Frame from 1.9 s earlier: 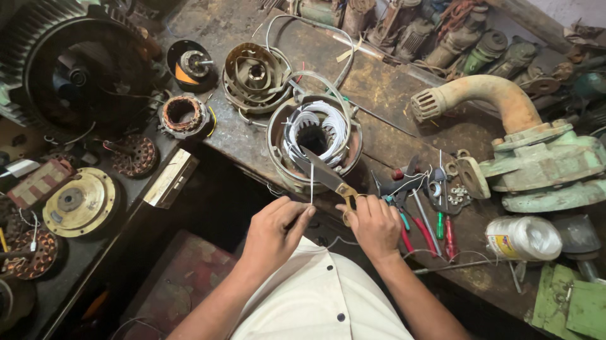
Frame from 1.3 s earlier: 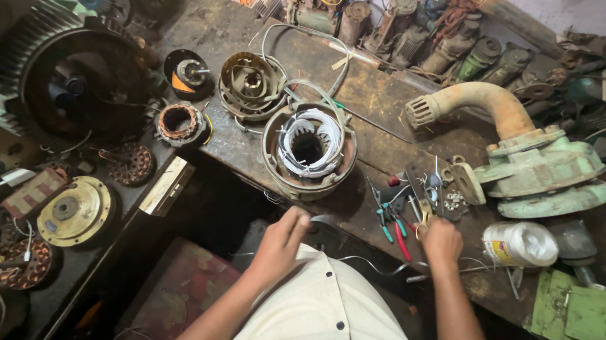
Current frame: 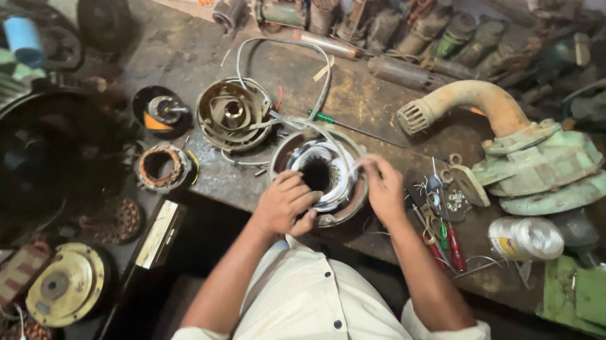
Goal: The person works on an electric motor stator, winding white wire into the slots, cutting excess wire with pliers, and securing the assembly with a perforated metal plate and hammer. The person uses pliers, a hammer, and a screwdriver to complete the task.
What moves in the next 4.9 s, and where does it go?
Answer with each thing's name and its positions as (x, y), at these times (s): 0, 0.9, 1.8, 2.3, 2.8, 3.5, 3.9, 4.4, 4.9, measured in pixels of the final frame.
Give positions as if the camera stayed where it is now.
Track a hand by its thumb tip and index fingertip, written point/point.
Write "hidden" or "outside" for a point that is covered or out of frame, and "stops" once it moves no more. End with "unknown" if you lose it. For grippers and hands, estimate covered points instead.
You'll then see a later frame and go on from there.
motor stator with white windings in round housing: (319, 177) (311, 164) (319, 148) (319, 151) (319, 151) (319, 167) (325, 178) stops
length of white binding string: (350, 170) (362, 186) (314, 163) (317, 167) (313, 174) hidden hidden hidden hidden
left hand: (312, 213)/(318, 195) (248, 195)/(240, 189) (283, 206)/(291, 201) (289, 207)/(293, 202) (284, 203)/(288, 199) (283, 224)/(291, 202) (292, 227)/(297, 199) (294, 243)/(299, 203) (294, 234)/(300, 203)
right hand: (367, 162)/(361, 165) (372, 203)/(372, 186) (331, 177)/(331, 159) (327, 180)/(328, 170) (325, 186)/(327, 185) (321, 197)/(318, 198) (328, 197)/(319, 192) (328, 191)/(328, 192) (326, 197)/(317, 190)

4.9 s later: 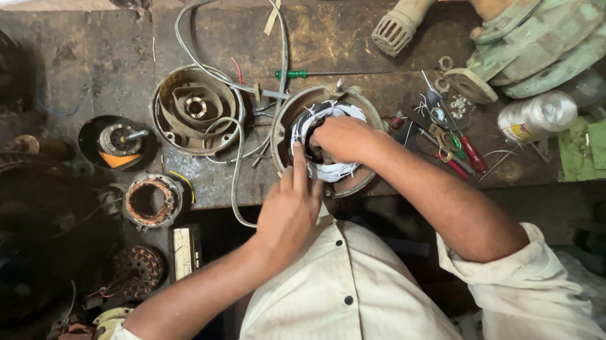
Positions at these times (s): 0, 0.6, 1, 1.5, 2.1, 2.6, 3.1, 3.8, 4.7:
motor stator with white windings in round housing: (328, 141) (335, 144) (345, 141) (345, 141) (345, 141) (345, 141) (326, 131) (321, 132) (340, 134)
length of white binding string: hidden hidden (375, 159) (348, 198) (398, 218) (376, 188) (363, 175) (350, 192) (370, 194)
left hand: (318, 204)/(309, 172) (317, 199)/(319, 178) (323, 180)/(325, 181) (350, 206)/(354, 209) (331, 186)/(337, 174) (341, 186)/(334, 188) (332, 194)/(324, 193) (323, 225)/(312, 217) (351, 208)/(340, 203)
right hand: (329, 153)/(317, 150) (343, 144)/(331, 143) (390, 159)/(402, 155) (376, 218)/(366, 198) (406, 236)/(416, 248) (407, 162)/(405, 150) (374, 139)/(374, 125) (347, 161)/(345, 157) (348, 163)/(335, 172)

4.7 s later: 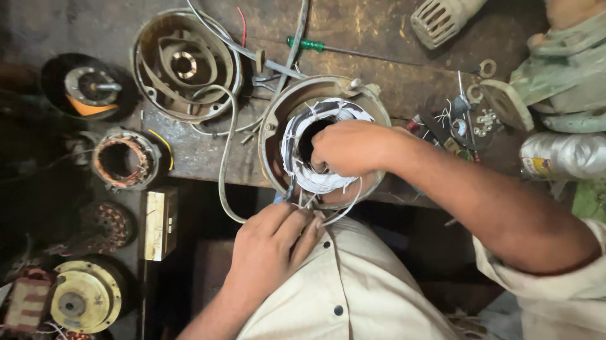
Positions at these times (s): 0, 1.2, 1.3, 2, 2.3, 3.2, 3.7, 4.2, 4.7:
motor stator with white windings in round housing: (324, 144) (330, 147) (329, 147) (349, 162) (355, 170) (334, 151) (341, 149) (339, 157) (339, 157)
length of white binding string: (347, 208) (339, 200) (339, 200) (353, 223) (347, 219) (374, 232) (372, 241) (362, 252) (358, 223)
left hand: (319, 226)/(308, 219) (325, 215)/(320, 215) (323, 214)/(320, 214) (332, 208)/(317, 205) (344, 197)/(329, 191) (329, 118)/(329, 105) (318, 112)/(326, 105) (343, 236)/(343, 239) (381, 279)/(375, 263)
right hand: (334, 164)/(319, 170) (322, 166)/(314, 158) (320, 163)/(313, 157) (374, 210)/(378, 200) (356, 235)/(333, 226) (419, 230)/(398, 245) (363, 302)/(368, 296) (383, 319)/(386, 308) (360, 230)/(346, 218)

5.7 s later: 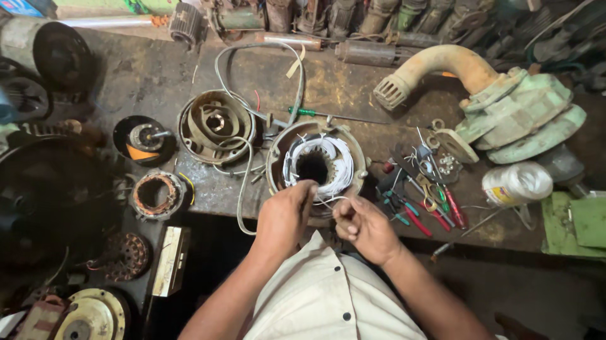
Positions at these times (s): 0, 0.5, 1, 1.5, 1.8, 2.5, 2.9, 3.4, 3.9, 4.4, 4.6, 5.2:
large scissors with brass handles: (419, 180) (419, 180) (419, 180) (419, 180) (419, 180) (419, 180) (414, 175) (409, 171) (417, 169) (343, 221) (330, 218) (356, 217)
length of white binding string: (329, 200) (331, 191) (330, 188) (302, 207) (299, 198) (321, 212) (329, 214) (366, 225) (368, 224) (321, 216) (317, 214) (301, 232)
left hand: (315, 192)/(310, 182) (323, 196)/(324, 193) (313, 191)/(315, 190) (293, 225)/(286, 228) (271, 225)/(281, 244) (302, 226)/(301, 222) (341, 226)/(340, 228) (329, 195)/(320, 176) (323, 192)/(320, 187) (321, 220)/(311, 224) (318, 230)/(310, 235) (305, 245)/(292, 240)
right hand: (354, 201)/(341, 211) (342, 197)/(329, 186) (346, 195)/(334, 182) (342, 151)/(337, 150) (306, 158)/(309, 171) (340, 227)/(337, 226) (429, 196)/(421, 194) (419, 198)/(426, 187) (428, 212)/(420, 209) (384, 232)/(369, 252) (362, 231)/(350, 246) (382, 238)/(376, 242)

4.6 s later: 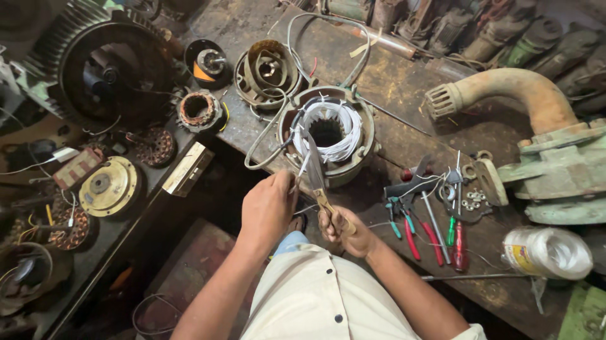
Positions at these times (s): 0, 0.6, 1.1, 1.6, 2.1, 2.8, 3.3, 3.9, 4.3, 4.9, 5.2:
motor stator with white windings in round housing: (327, 135) (327, 135) (327, 135) (327, 135) (332, 132) (328, 132) (331, 130) (324, 140) (327, 137) (320, 131) (313, 127)
large scissors with brass handles: (318, 189) (345, 206) (438, 186) (440, 206) stops
length of white binding string: (303, 170) (285, 182) (357, 201) (379, 203) hidden hidden hidden hidden hidden hidden hidden
left hand: (297, 184)/(289, 185) (282, 193)/(275, 185) (355, 213)/(350, 212) (368, 213)/(367, 200) (332, 162)/(343, 138) (353, 144)/(342, 149) (361, 157)/(346, 144) (330, 170)/(325, 155) (307, 167)/(319, 150) (313, 159)/(314, 151) (309, 153)/(308, 144)
right hand: (339, 213)/(325, 225) (357, 234)/(353, 239) (439, 201)/(448, 191) (402, 192)/(391, 193) (369, 170)/(350, 131) (364, 167)/(351, 134) (368, 166)/(358, 134) (337, 188)/(339, 152) (387, 146)/(381, 131) (343, 117)/(340, 105) (345, 122)/(336, 105)

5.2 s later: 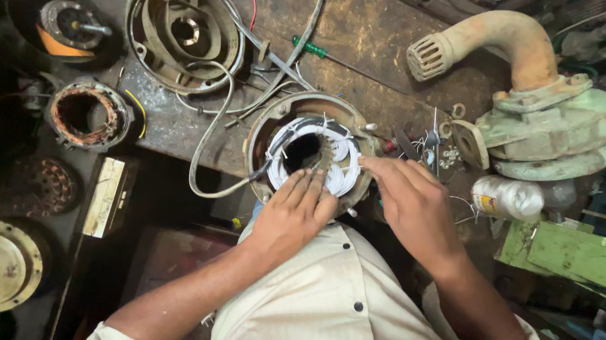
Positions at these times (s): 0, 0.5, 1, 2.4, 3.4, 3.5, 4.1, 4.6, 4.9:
motor stator with white windings in round housing: (312, 156) (319, 143) (320, 146) (325, 176) (332, 177) (333, 177) (335, 182) (336, 185) (337, 178)
left hand: (323, 204)/(320, 194) (318, 199)/(315, 189) (319, 221)/(317, 213) (328, 230)/(321, 222) (342, 233)/(350, 216) (344, 232)/(352, 214) (339, 244)/(339, 229) (354, 244)/(370, 222) (365, 218)/(371, 203)
right hand: (378, 178)/(366, 161) (363, 171)/(351, 147) (354, 171)/(340, 150) (325, 156)/(321, 149) (337, 167)/(334, 166) (338, 166)/(337, 165) (343, 168)/(335, 159) (332, 170)/(326, 167) (331, 170)/(326, 168)

